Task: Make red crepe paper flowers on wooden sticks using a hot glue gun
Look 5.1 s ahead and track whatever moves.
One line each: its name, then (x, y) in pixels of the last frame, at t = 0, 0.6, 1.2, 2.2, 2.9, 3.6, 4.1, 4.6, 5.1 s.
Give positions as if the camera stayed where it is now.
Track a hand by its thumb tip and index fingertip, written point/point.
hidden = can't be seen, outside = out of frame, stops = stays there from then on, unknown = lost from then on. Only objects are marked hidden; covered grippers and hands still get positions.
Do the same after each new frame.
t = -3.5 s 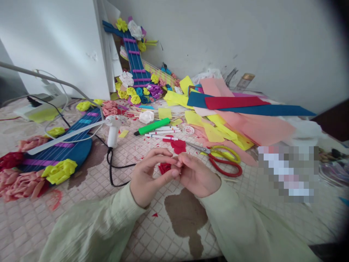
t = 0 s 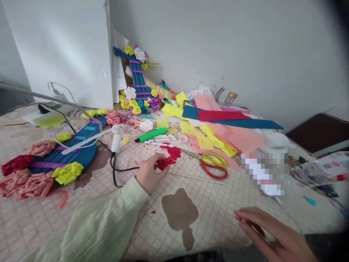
red crepe paper flower: (164, 163) (162, 160) (169, 166) (174, 173) (175, 174) (175, 179) (174, 180) (177, 176) (174, 172)
thin wooden stick: (196, 178) hidden hidden (199, 172) (201, 175) (195, 174) (196, 176) (198, 172) (191, 167)
left hand: (167, 167)/(167, 161) (170, 165)/(166, 157) (172, 167)/(171, 161) (172, 179)/(177, 170) (172, 180)/(177, 173) (177, 177)/(172, 176) (176, 172)/(174, 171) (179, 180)/(176, 177) (175, 174)/(172, 175)
right hand: (239, 222)/(232, 213) (183, 148)/(184, 148) (173, 167)/(174, 163) (178, 174)/(174, 169) (179, 173)/(177, 173) (179, 175)/(182, 175) (178, 179)/(181, 180) (178, 172)/(179, 176) (175, 172)/(176, 172)

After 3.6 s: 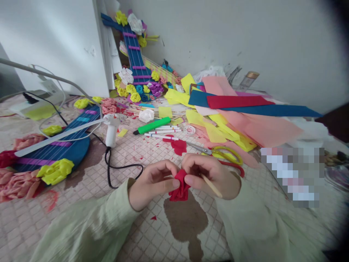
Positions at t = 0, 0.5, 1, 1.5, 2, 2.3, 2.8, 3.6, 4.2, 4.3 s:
red crepe paper flower: (179, 186) (178, 188) (183, 181) (178, 176) (166, 165) (170, 163) (170, 165) (167, 161) (168, 170) (168, 170)
thin wooden stick: (210, 185) (211, 187) (214, 181) (204, 173) (182, 159) (187, 158) (186, 162) (183, 160) (188, 160) (188, 160)
left hand: (182, 184)/(176, 182) (182, 178)/(179, 175) (185, 187)/(182, 181) (180, 181)/(176, 179) (170, 161)/(166, 164) (171, 163)/(169, 163) (176, 167)/(174, 163) (168, 161)/(167, 157) (171, 161)/(170, 160) (171, 162)/(170, 161)
right hand: (185, 182)/(189, 181) (184, 187)/(187, 186) (184, 176)/(184, 180) (179, 177)/(181, 175) (171, 162)/(173, 163) (175, 164)/(179, 165) (176, 166)/(175, 167) (179, 159)/(179, 158) (178, 158)/(177, 160) (178, 160)/(176, 160)

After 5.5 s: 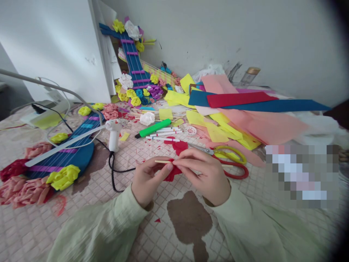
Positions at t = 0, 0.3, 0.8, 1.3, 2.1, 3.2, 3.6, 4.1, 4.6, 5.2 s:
thin wooden stick: (187, 162) (186, 163) (187, 166) (188, 164) (191, 166) (193, 167) (193, 166) (194, 168) (193, 167) (192, 166)
left hand: (173, 165)/(174, 163) (172, 165)/(172, 162) (170, 167)/(172, 164) (172, 167)/(173, 162) (171, 168)/(173, 164) (174, 170)/(177, 167) (175, 172)/(176, 168) (175, 168)/(176, 168) (170, 167)/(173, 167) (176, 170)/(175, 164)
right hand: (183, 164)/(173, 166) (180, 165)/(174, 168) (176, 167)/(175, 168) (178, 165)/(178, 167) (176, 167)/(176, 168) (179, 165)/(178, 169) (179, 164)/(181, 166) (179, 168)/(180, 162) (177, 165)/(177, 171) (177, 165)/(177, 168)

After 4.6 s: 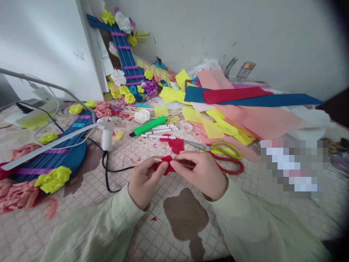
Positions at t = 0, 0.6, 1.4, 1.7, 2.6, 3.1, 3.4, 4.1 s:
red crepe paper flower: (166, 164) (164, 163) (165, 161) (166, 162) (167, 165) (171, 162) (176, 151) (181, 146)
thin wooden stick: (188, 164) (187, 163) (188, 164) (187, 164) (188, 164) (190, 161) (197, 148) hidden
left hand: (166, 165)/(168, 164) (171, 168)/(170, 162) (168, 164)/(169, 160) (168, 164)/(170, 161) (168, 165)/(170, 166) (165, 163)/(165, 159) (124, 143)/(116, 155) (115, 134)/(110, 143)
right hand: (172, 163)/(173, 169) (172, 163)/(172, 165) (173, 162)/(173, 165) (172, 163)/(170, 159) (173, 163)/(171, 165) (175, 159)/(173, 162) (183, 147)/(182, 149) (190, 141)/(188, 144)

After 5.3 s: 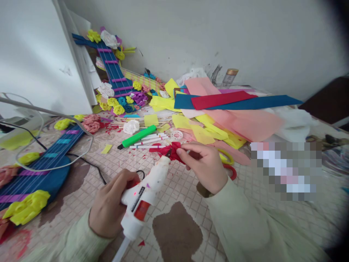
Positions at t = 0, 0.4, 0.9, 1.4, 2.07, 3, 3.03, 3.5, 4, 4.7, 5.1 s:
red crepe paper flower: (172, 151) (173, 152) (172, 152) (172, 152) (172, 151) (170, 153) (169, 154) (168, 155) (166, 159) (153, 182) (154, 183)
white hot glue gun: (143, 196) (144, 196) (144, 195) (145, 195) (143, 191) (108, 153) (107, 152) (98, 142) (97, 148) stops
left hand: (140, 189)/(138, 188) (141, 189)/(137, 188) (139, 188)/(139, 188) (138, 189)/(140, 188) (142, 189)/(143, 180) unknown
right hand: (178, 150)/(175, 154) (178, 151)/(176, 155) (178, 150)/(176, 154) (178, 151)/(175, 153) (180, 149)/(177, 151) (181, 148)/(179, 151) (181, 149)/(179, 151) (178, 150)/(177, 150) (173, 157)/(173, 158) (160, 180)/(161, 181) (159, 184)/(164, 183)

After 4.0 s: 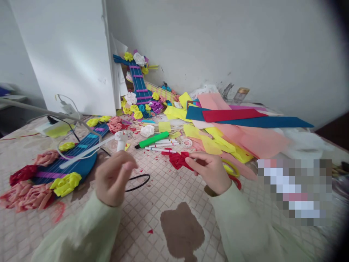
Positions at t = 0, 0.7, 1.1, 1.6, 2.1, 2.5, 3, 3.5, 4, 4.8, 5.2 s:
red crepe paper flower: (179, 160) (168, 177) (168, 178) (166, 180) (166, 177) (167, 176) (168, 176) (167, 178) stops
thin wooden stick: hidden (182, 174) (182, 177) (182, 181) (183, 176) (183, 176) (183, 176) (184, 179) (185, 178) (182, 177) (200, 166)
left hand: (129, 163)/(133, 170) (173, 185)/(171, 180) (172, 185)/(171, 180) (169, 180)/(170, 180) (171, 184)/(171, 178) (168, 180)/(170, 179) (165, 176)/(166, 174) (163, 175)/(163, 172) (170, 185)/(168, 175) (167, 176)/(167, 175) (166, 176)/(165, 175)
right hand: (186, 159)/(185, 161) (174, 176)/(174, 177) (173, 179)/(176, 180) (170, 182)/(174, 181) (174, 175)/(173, 174) (173, 176)/(171, 173) (173, 175)/(171, 172) (173, 177)/(172, 175) (174, 178)/(173, 175) (172, 177)/(170, 176) (179, 173)/(180, 166)

